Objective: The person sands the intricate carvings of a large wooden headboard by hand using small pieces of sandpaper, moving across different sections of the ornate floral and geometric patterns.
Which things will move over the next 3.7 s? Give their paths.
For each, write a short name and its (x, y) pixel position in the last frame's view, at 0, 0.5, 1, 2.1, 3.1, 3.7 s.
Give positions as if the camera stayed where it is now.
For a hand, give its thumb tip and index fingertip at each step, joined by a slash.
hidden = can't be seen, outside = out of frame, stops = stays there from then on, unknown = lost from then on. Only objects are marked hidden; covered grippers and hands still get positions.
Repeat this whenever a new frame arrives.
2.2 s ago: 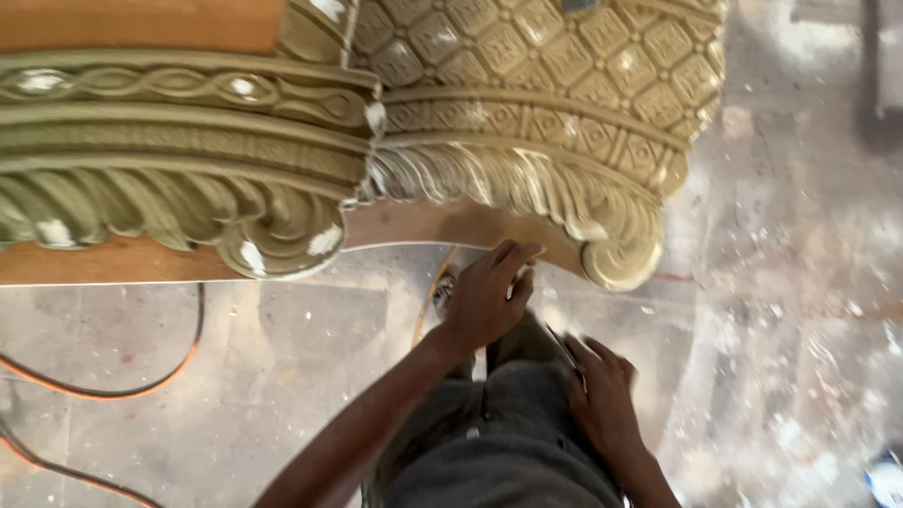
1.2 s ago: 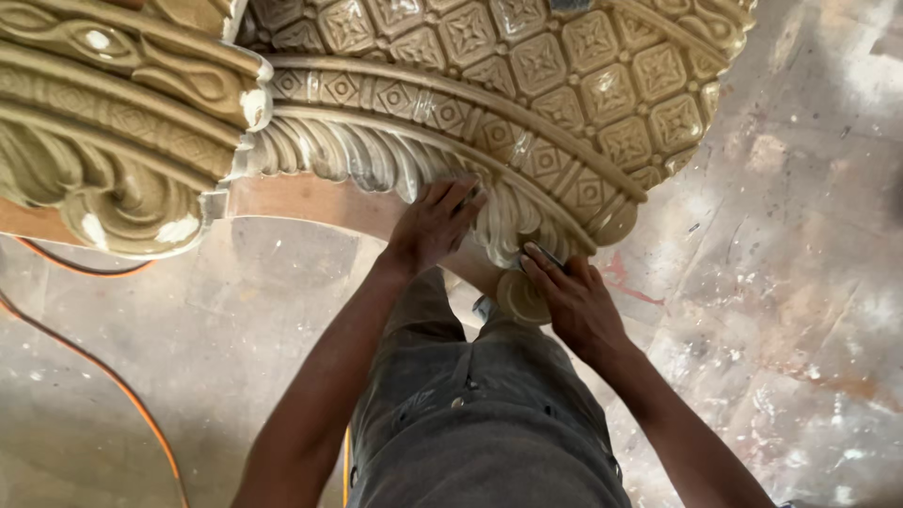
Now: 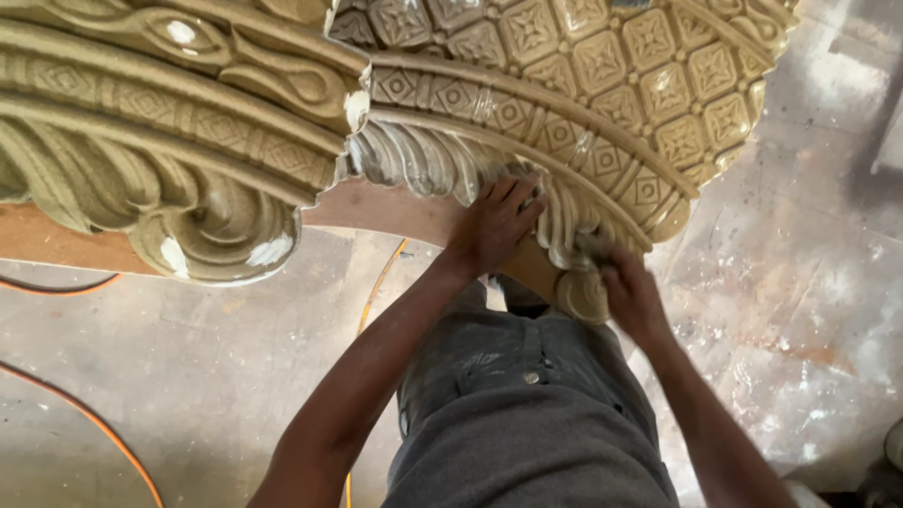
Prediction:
small folded piece of grey sandpaper: (591, 246) (596, 259) (600, 250) (839, 82) outside hidden
left hand: (525, 224)/(540, 200) (527, 228)/(544, 199) (527, 230)/(543, 200) (842, 71)/(826, 63) outside outside
right hand: (606, 269)/(593, 242) (609, 283)/(593, 248) (618, 274)/(608, 256) (858, 69)/(809, 66) outside outside

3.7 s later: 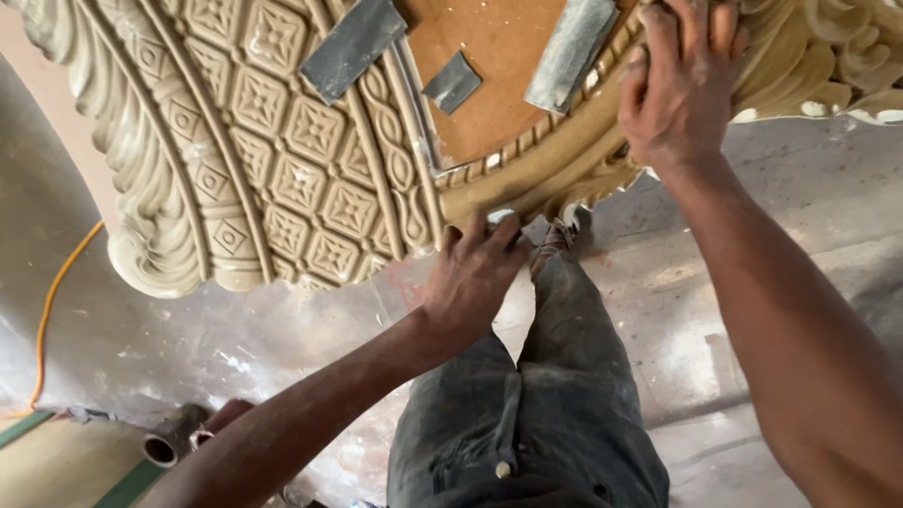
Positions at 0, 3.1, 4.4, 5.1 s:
small folded piece of grey sandpaper: hidden (537, 236) (517, 278) (505, 228)
left hand: (493, 279)/(521, 249) (532, 251)/(534, 232) (513, 291)/(504, 272) (500, 276)/(507, 245)
right hand: (647, 54)/(647, 19) (661, 76)/(661, 65) unknown

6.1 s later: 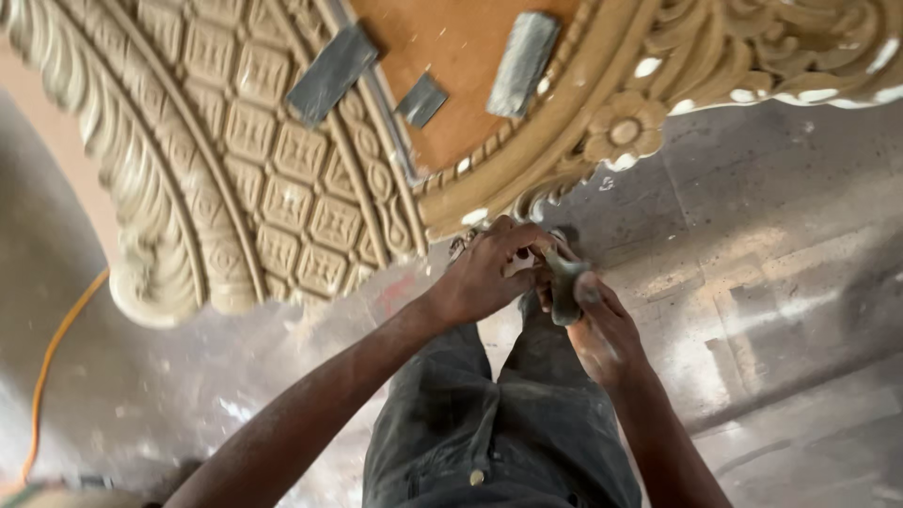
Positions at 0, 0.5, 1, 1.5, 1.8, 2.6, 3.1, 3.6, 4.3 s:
small folded piece of grey sandpaper: (564, 282) (519, 222) (536, 199) (530, 206) (540, 194) (557, 254) (507, 218) (510, 221) (535, 218)
left hand: (539, 275)/(552, 244) (518, 168)/(537, 150) (520, 172)/(528, 153) (520, 181)/(526, 163) (520, 183)/(524, 163) (522, 170)/(525, 156) (519, 178)/(524, 166) (514, 163)/(516, 154) (520, 157)/(525, 149)
right hand: (586, 278)/(550, 247) (522, 212)/(525, 214) (535, 193)/(537, 191) (535, 213)/(535, 224) (540, 210)/(540, 199) (554, 259)/(566, 251) (500, 219)/(514, 203) (499, 219)/(523, 213) (528, 226)/(538, 215)

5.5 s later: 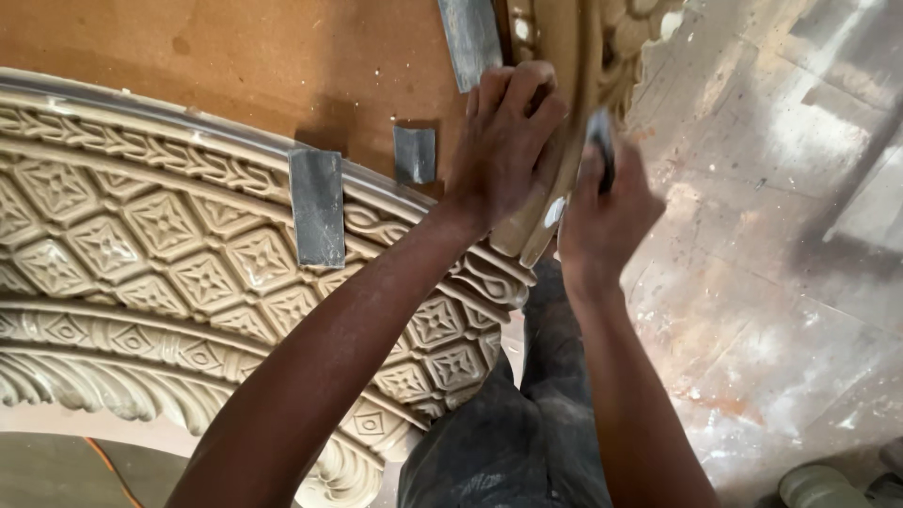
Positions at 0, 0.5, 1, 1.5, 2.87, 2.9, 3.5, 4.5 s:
small folded piece of grey sandpaper: (601, 145) (597, 140) (706, 160) (628, 150) (631, 184) (629, 173) (622, 160) (609, 207)
left hand: (563, 127)/(557, 116) (573, 124)/(561, 108) (547, 129)/(555, 115) (548, 121)/(555, 108) (562, 126)/(568, 102) (560, 127)/(568, 101) (572, 131)/(571, 108) (559, 124)/(561, 96)
right hand: (596, 142)/(598, 137) (589, 149)/(588, 151) (693, 160)/(710, 129) (618, 162)/(624, 132) (628, 176)/(613, 155) (631, 174)/(612, 153) (631, 160)/(617, 148) (624, 216)/(606, 196)

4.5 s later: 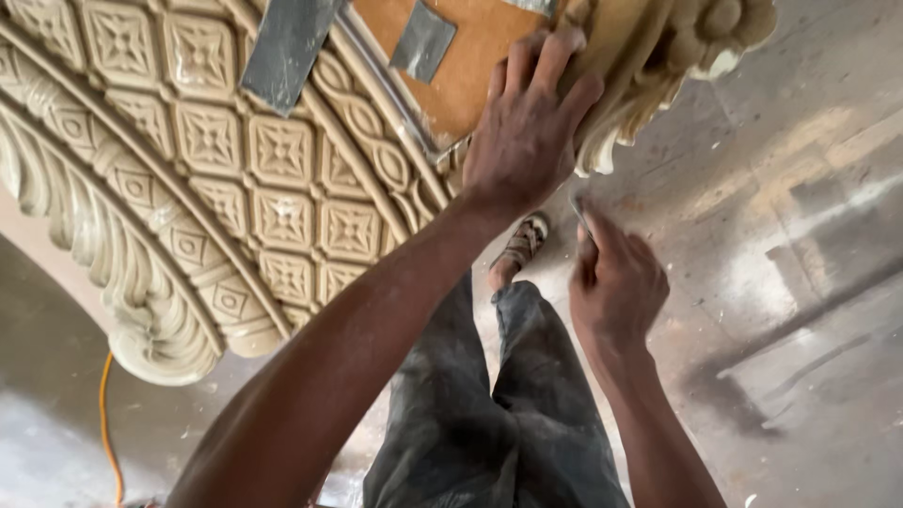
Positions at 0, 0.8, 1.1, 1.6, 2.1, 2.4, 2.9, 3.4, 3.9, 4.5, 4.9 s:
small folded piece of grey sandpaper: (578, 207) (617, 181) (599, 159) (607, 152) (600, 142) (602, 146) (640, 174) (653, 152) (746, 163) (646, 141) (651, 148)
left hand: (579, 96)/(598, 64) (576, 105)/(593, 75) (581, 103)/(586, 84) (579, 111)/(589, 91) (590, 104)/(593, 85) (566, 111)/(589, 94) (561, 100)/(589, 77) (562, 110)/(587, 89) (578, 96)/(590, 79) (574, 100)/(593, 66) (581, 109)/(596, 70)
right hand: (587, 223)/(582, 194) (619, 185)/(615, 165) (594, 185)/(597, 163) (596, 175)/(612, 141) (599, 161)/(611, 126) (600, 168)/(618, 129) (630, 206)/(649, 163) (643, 164)/(652, 141) (721, 177)/(745, 156) (630, 148)/(667, 130) (634, 140)/(640, 139)

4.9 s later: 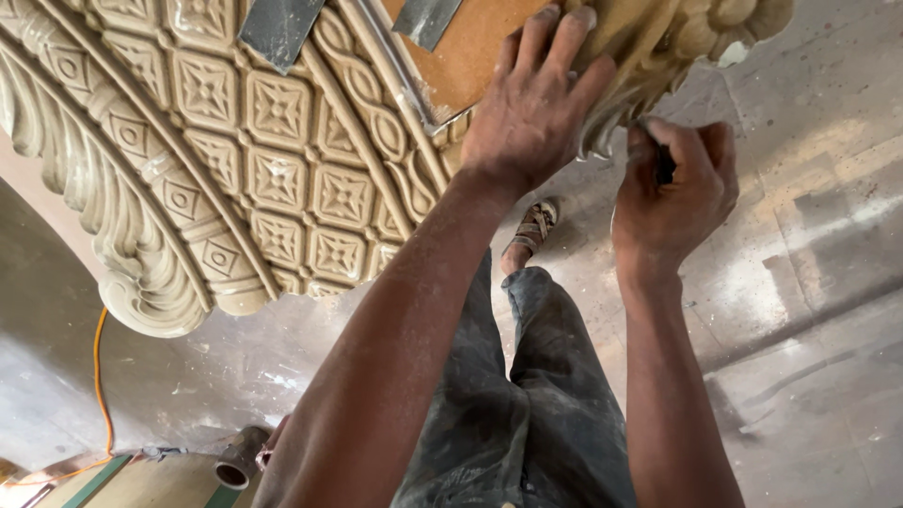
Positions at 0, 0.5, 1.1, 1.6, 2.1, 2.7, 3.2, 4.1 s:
small folded piece of grey sandpaper: (655, 144) (658, 133) (662, 140) (652, 118) (655, 123) (661, 126) (650, 121) (640, 111)
left hand: (589, 99)/(607, 60) (585, 95)/(608, 63) (596, 96)/(621, 57) (576, 93)/(620, 46) (596, 104)/(611, 61) (575, 86)/(616, 48) (599, 93)/(615, 49) (590, 90)/(612, 51)
right hand: (639, 135)/(644, 134) (652, 128)/(653, 131) (654, 132)/(659, 136) (652, 113)/(652, 111) (655, 118)/(656, 115) (648, 139)/(639, 142) (637, 119)/(654, 135) (634, 84)/(647, 86)

